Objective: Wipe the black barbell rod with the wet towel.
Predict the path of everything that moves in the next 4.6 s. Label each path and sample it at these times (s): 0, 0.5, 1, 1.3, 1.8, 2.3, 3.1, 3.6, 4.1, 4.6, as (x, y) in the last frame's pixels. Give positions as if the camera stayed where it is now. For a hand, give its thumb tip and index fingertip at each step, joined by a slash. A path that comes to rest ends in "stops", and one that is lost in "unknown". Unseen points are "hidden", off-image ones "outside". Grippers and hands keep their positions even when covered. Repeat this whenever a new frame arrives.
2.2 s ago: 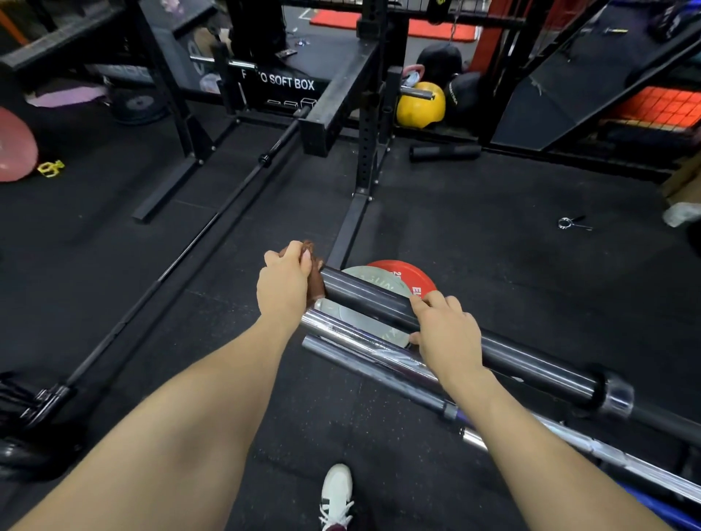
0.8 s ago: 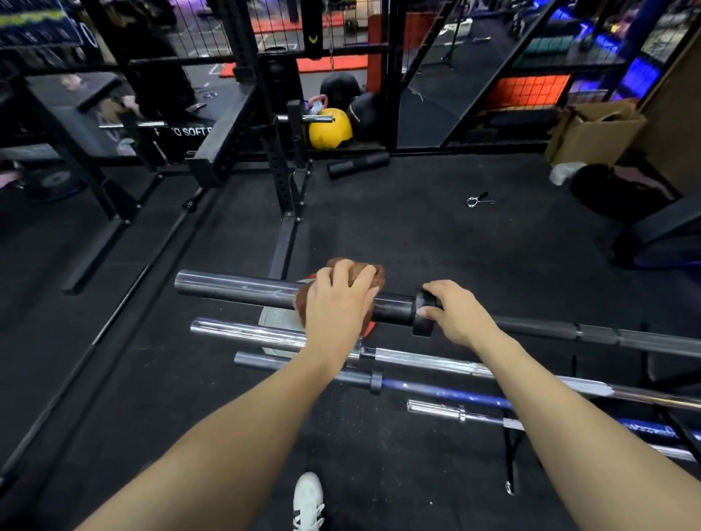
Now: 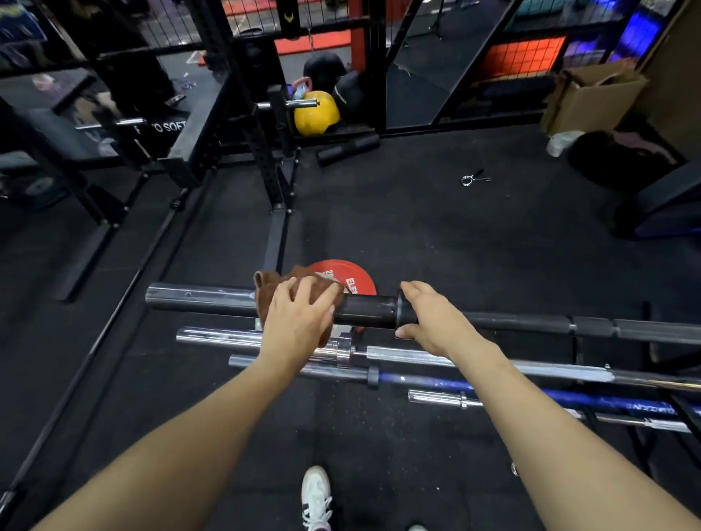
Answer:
brown towel: (294, 296) (311, 292) (324, 293) (252, 292) (194, 289) (157, 291) (171, 316) (294, 306) (326, 285) (359, 287)
left hand: (327, 304)/(329, 289) (342, 309)/(342, 292) (357, 311)/(360, 291) (285, 298)/(286, 285) (224, 287)/(226, 281) (184, 288)/(189, 284) (157, 298)/(154, 282) (276, 280)/(286, 270) (327, 266)/(321, 252) (265, 307)/(270, 278)
right hand: (397, 328)/(401, 277) (401, 328)/(407, 277) (383, 326)/(384, 282) (325, 318)/(321, 289) (325, 320)/(321, 291) (295, 347)/(283, 310) (261, 305)/(264, 284) (270, 285)/(284, 260) (325, 257)/(326, 253) (343, 304)/(367, 273)

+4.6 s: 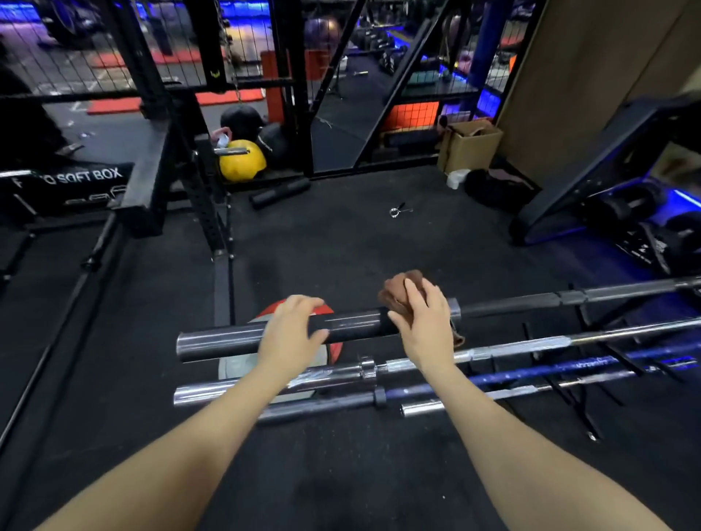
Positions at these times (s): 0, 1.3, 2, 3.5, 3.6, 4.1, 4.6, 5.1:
brown towel: (405, 296) (188, 328) (217, 313) (418, 297) (390, 299) (384, 301) (233, 319) (301, 316)
left hand: (324, 329)/(321, 301) (164, 357)/(178, 341) (192, 325)/(210, 310) (299, 342)/(307, 307) (300, 339)/(309, 304) (293, 333)/(301, 307) (181, 355)/(180, 326) (182, 364)/(189, 334)
right hand: (394, 313)/(408, 282) (176, 351)/(171, 307) (206, 321)/(234, 269) (417, 314)/(413, 284) (389, 318)/(380, 291) (382, 313)/(390, 270) (230, 332)/(220, 298) (286, 326)/(302, 289)

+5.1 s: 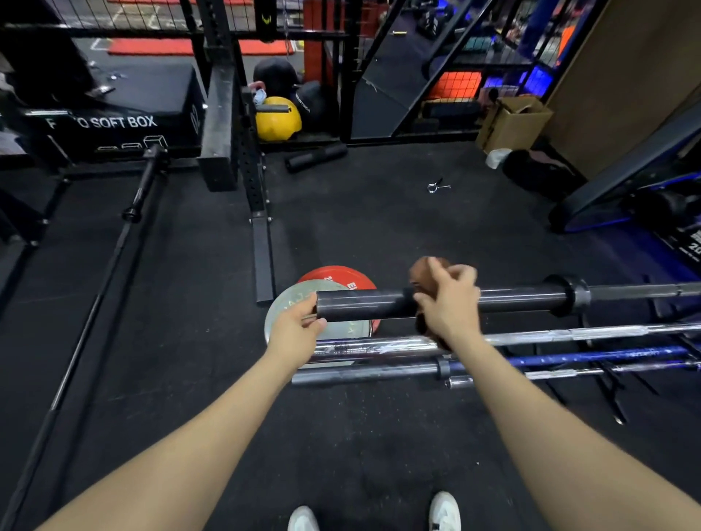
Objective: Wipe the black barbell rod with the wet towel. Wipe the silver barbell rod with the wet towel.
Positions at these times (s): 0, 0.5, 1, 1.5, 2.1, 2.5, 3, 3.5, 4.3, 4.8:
brown towel: (432, 285) (359, 313) (323, 330) (333, 347) (430, 316) (542, 306) (514, 279) (364, 284) (304, 343) (453, 363)
left hand: (319, 321)/(318, 293) (302, 321)/(315, 290) (301, 327)/(319, 292) (304, 328)/(318, 301) (427, 291)/(424, 290) (535, 282)/(525, 287) (407, 309)/(409, 277) (315, 305)/(306, 281) (281, 332)/(282, 321) (422, 354)/(414, 342)
right hand: (417, 293)/(431, 258) (367, 308)/(363, 271) (322, 332)/(320, 304) (335, 343)/(328, 320) (434, 323)/(453, 286) (542, 304)/(549, 279) (500, 297)/(504, 270) (358, 307)/(354, 275) (322, 352)/(303, 320) (470, 371)/(452, 340)

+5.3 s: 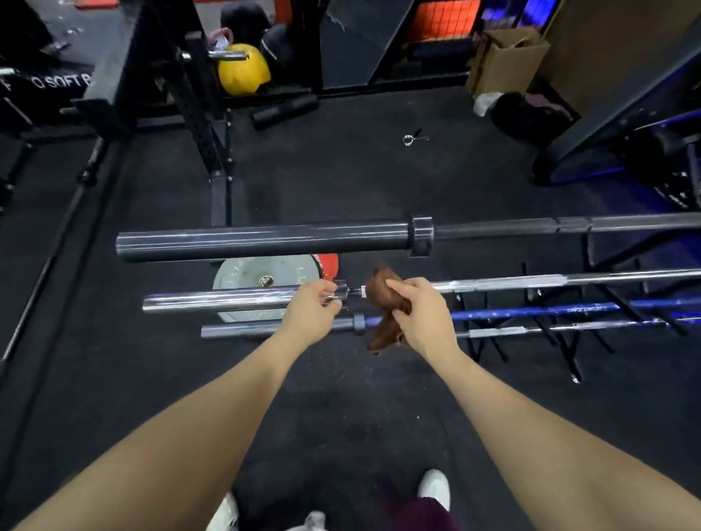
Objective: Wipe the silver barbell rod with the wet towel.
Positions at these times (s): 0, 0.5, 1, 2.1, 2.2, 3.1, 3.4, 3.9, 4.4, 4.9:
brown towel: (386, 307) (334, 281) (331, 287) (332, 305) (331, 307) (309, 304) (309, 293) (310, 294) (306, 298) (296, 298)
left hand: (338, 300)/(334, 288) (300, 290)/(302, 275) (315, 305)/(309, 279) (303, 318)/(303, 293) (301, 319)/(302, 295) (286, 307)/(275, 279) (286, 307)/(277, 278) (287, 307)/(279, 277) (265, 310)/(252, 289) (260, 308)/(245, 301)
right hand: (399, 310)/(388, 280) (340, 284)/(339, 258) (327, 287)/(333, 262) (331, 316)/(335, 284) (330, 319)/(333, 286) (301, 307)/(305, 282) (297, 295)/(310, 280) (303, 303)/(307, 283) (295, 292)/(304, 273) (287, 295)/(294, 275)

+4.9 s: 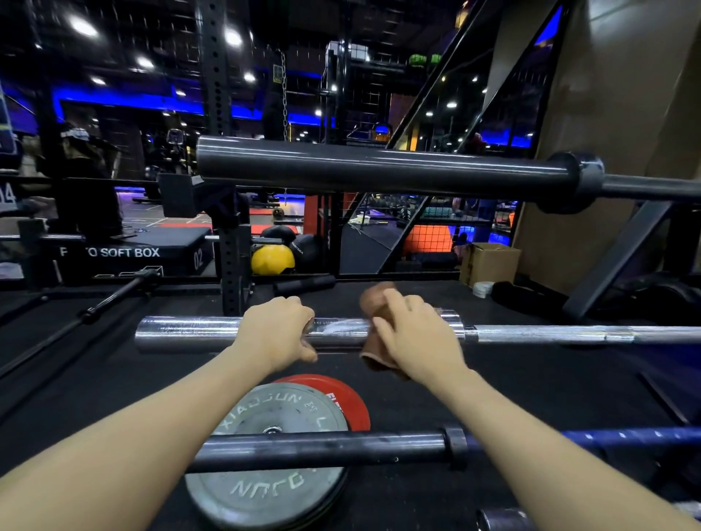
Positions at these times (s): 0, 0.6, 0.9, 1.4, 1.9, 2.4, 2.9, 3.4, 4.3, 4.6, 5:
brown towel: (383, 325) (385, 325) (327, 319) (379, 320) (382, 321) (365, 318) (343, 321) (298, 321) (303, 317) (183, 312) (264, 315)
left hand: (321, 349)/(304, 329) (320, 347)/(308, 323) (313, 334)/(303, 317) (289, 354)/(273, 327) (291, 353)/(276, 326) (287, 351)/(270, 326) (293, 352)/(270, 331) (185, 311)/(179, 291) (148, 320)/(155, 325) (143, 317)/(156, 318) (141, 323)/(153, 321)
right hand: (373, 314)/(382, 290) (378, 319)/(385, 292) (314, 323)/(323, 291) (356, 347)/(373, 300) (364, 335)/(373, 301) (353, 344)/(361, 301) (335, 349)/(336, 302) (292, 345)/(294, 292) (291, 348)/(296, 296) (173, 356)/(175, 301) (261, 343)/(264, 296)

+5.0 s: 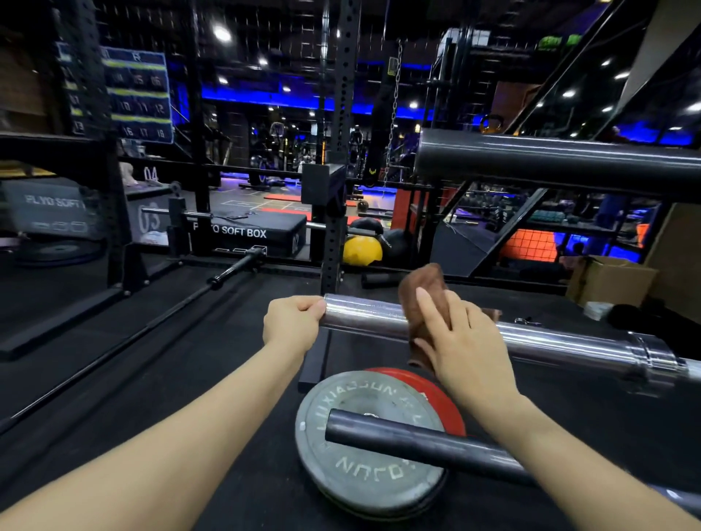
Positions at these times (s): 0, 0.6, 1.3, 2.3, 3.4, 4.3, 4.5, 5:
brown towel: (427, 311) (352, 300) (452, 313) (575, 337) (587, 344) (533, 322) (500, 317) (485, 313)
left hand: (318, 302)/(325, 301) (314, 303)/(327, 298) (309, 310)/(319, 311) (371, 320)/(338, 302) (496, 362)/(477, 329) (449, 338)/(451, 317) (454, 350)/(445, 325) (456, 351)/(444, 325)
right hand: (421, 338)/(430, 292) (360, 344)/(342, 291) (428, 364)/(434, 304) (572, 401)/(577, 328) (577, 369)/(604, 324) (523, 339)/(536, 314) (503, 344)/(507, 308) (481, 335)/(486, 304)

